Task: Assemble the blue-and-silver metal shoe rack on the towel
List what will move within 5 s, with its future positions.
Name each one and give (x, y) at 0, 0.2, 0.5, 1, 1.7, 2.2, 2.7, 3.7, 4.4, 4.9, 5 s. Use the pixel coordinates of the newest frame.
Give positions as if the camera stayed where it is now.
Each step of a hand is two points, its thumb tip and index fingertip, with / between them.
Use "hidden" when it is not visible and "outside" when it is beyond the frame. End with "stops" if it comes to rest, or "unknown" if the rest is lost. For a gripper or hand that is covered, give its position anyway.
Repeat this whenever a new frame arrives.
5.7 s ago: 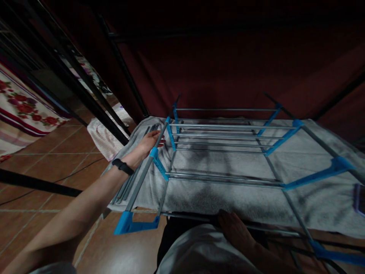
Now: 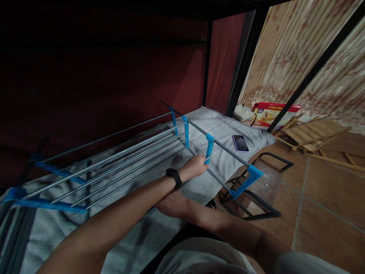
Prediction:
left hand: (208, 166)/(206, 164) (210, 163)/(208, 161) (210, 161)/(208, 160) (207, 159)/(208, 158) (206, 157)/(208, 155) (205, 158)/(207, 154) (205, 159)/(207, 154) (203, 160)/(205, 155) stops

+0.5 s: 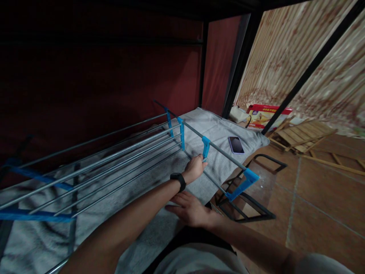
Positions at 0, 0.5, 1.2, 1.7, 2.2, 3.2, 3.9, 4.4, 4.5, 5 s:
right hand: (174, 211)/(166, 209) (205, 162)/(203, 153) (204, 160)/(202, 159) (203, 161)/(201, 160) (203, 161)/(200, 160) (202, 163)/(199, 161) (201, 162)/(199, 160) (202, 163)/(199, 160) (202, 163)/(199, 160) (202, 164)/(200, 163)

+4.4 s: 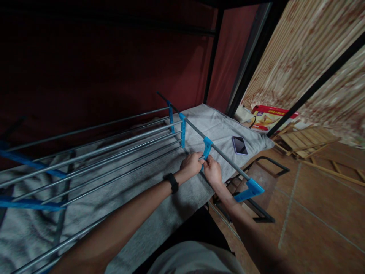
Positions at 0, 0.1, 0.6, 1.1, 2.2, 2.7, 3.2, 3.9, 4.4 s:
blue-and-silver metal shoe rack: (134, 172) (134, 172) (134, 172) (137, 173) (138, 172) (138, 172) (142, 177) stops
left hand: (203, 161)/(205, 158) (203, 161)/(205, 158) (203, 162)/(205, 159) (203, 186)/(208, 182) (190, 175)/(192, 171) (190, 174)/(192, 171) (190, 180)/(194, 173) outside outside/(84, 265)
right hand: (205, 161)/(202, 158) (205, 161)/(201, 158) (205, 163)/(203, 161) (204, 172)/(201, 164) (201, 168)/(200, 169) (201, 169)/(200, 171) (201, 172)/(202, 170) (194, 193)/(191, 186) (171, 214)/(164, 209)

